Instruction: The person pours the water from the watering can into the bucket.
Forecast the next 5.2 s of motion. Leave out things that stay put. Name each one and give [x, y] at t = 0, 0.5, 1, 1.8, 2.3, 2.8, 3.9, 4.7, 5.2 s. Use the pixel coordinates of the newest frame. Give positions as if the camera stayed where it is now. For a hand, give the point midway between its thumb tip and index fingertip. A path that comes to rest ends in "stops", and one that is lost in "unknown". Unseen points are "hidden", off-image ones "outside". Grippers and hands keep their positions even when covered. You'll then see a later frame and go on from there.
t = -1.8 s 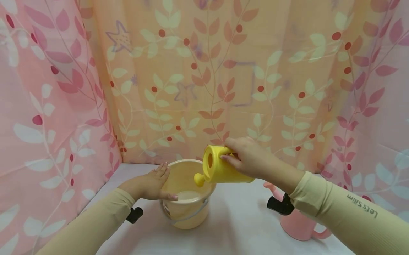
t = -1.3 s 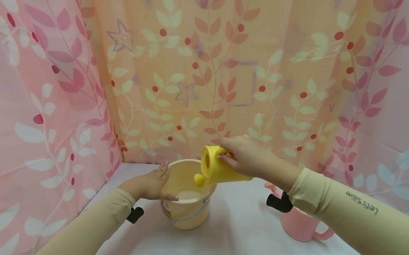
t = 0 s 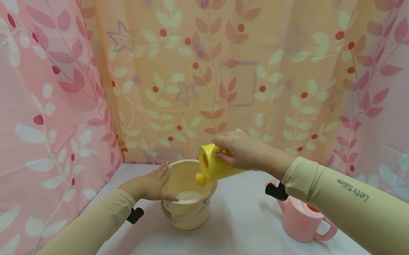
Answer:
yellow watering can: [219, 165] [214, 168] [211, 167] [210, 165] [212, 166] [213, 166] [214, 166] [218, 163] [234, 162]
right hand: [215, 156] [212, 162] [209, 161] [211, 160] [211, 160] [213, 160] [214, 160] [219, 157] [235, 158]

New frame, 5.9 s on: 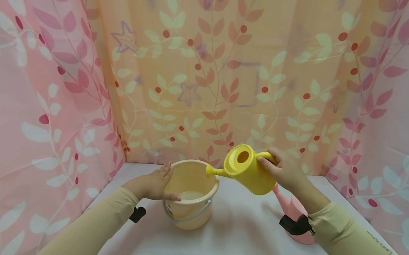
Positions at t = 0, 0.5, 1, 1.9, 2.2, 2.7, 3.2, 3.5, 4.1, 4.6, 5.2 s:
yellow watering can: [251, 171] [251, 179] [257, 186] [269, 215] [269, 224] [267, 230] stops
right hand: [260, 161] [266, 169] [277, 179] [290, 214] [291, 223] [290, 231] [290, 235] [287, 234] [295, 223] [317, 211] [332, 215]

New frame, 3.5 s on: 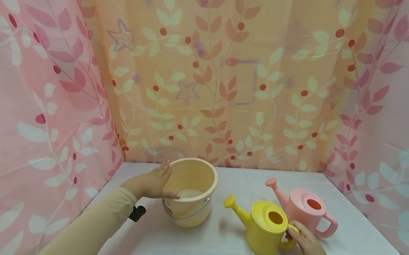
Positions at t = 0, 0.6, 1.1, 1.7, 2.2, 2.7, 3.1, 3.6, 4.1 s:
right hand: [286, 231] [294, 219] [315, 208] [329, 211] [328, 219] [326, 224] [324, 222] [324, 222] [329, 218]

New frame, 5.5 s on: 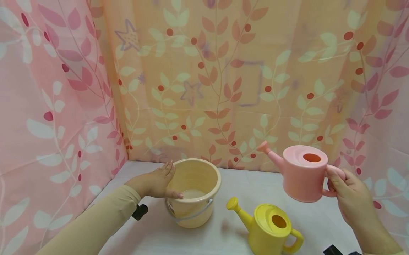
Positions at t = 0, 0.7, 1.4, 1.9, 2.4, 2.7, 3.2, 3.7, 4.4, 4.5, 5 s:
pink watering can: [304, 174] [277, 162] [255, 163] [249, 165] [245, 167] [244, 167] stops
right hand: [328, 178] [298, 161] [272, 157] [262, 157] [253, 158] [253, 158] stops

